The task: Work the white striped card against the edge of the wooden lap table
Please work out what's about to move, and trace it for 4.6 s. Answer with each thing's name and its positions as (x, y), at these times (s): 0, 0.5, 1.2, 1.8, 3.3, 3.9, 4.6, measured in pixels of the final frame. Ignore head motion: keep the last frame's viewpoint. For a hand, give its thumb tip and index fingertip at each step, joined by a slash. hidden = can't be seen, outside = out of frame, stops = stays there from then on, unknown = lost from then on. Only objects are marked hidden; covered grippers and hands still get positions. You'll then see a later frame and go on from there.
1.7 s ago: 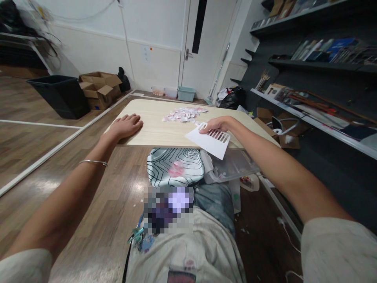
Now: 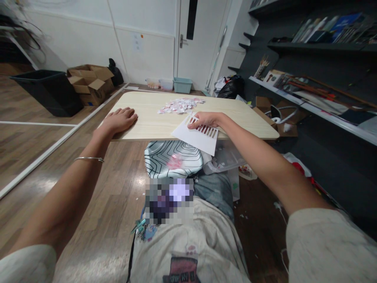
white striped card: (197, 134) (197, 133) (233, 118) (222, 116) (218, 111) (216, 112) (218, 117)
right hand: (180, 133)/(188, 130) (179, 131)/(188, 129) (216, 117)/(226, 111) (208, 116)/(215, 110) (199, 107)/(209, 103) (202, 112)/(222, 109) (204, 117)/(222, 114)

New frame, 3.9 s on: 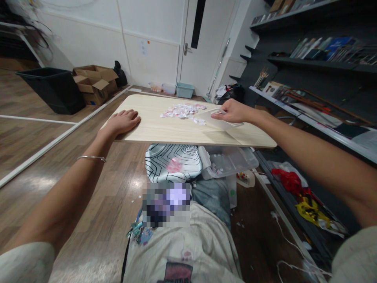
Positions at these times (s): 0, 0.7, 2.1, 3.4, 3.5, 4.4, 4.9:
white striped card: (217, 119) (219, 124) (210, 128) (243, 127) stops
right hand: (204, 118)/(223, 117) (205, 123)/(223, 121) (193, 124)/(204, 121) (237, 121)/(239, 117) (238, 121)/(240, 117) (236, 118)/(238, 115) (238, 117)/(239, 115)

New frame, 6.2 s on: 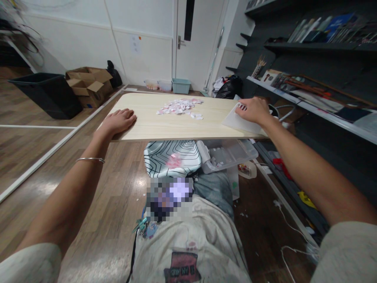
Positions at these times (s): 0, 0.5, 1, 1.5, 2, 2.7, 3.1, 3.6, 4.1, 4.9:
white striped card: (242, 119) (243, 117) (241, 118) (239, 118) (239, 118) (239, 118) (234, 125) (235, 130) stops
right hand: (234, 109)/(235, 106) (232, 110)/(233, 107) (230, 110)/(232, 108) (227, 110)/(230, 107) (226, 109)/(229, 105) (230, 109)/(231, 106) (226, 113)/(227, 116) (229, 117)/(226, 121) stops

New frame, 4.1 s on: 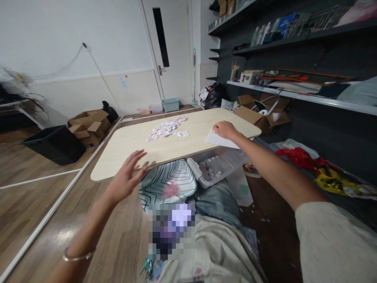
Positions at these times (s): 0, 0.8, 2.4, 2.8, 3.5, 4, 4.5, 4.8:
white striped card: (222, 138) (221, 136) (220, 136) (219, 135) (207, 126) (212, 125) (216, 125) (216, 128)
left hand: (138, 159)/(140, 150) (176, 192)/(186, 183) (162, 175)/(168, 164) (139, 137)/(138, 136) (140, 141)/(141, 138) stops
right hand: (214, 127)/(213, 130) (213, 126)/(213, 130) (213, 124)/(213, 128) (212, 124)/(213, 127) (195, 113)/(201, 113) (195, 116)/(202, 114) (201, 113)/(208, 112) (200, 118)/(207, 119)

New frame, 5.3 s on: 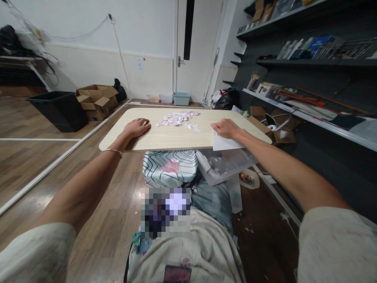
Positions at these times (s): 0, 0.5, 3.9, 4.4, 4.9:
right hand: (211, 124)/(214, 132) (224, 122)/(223, 130) (218, 120)/(218, 132) unknown

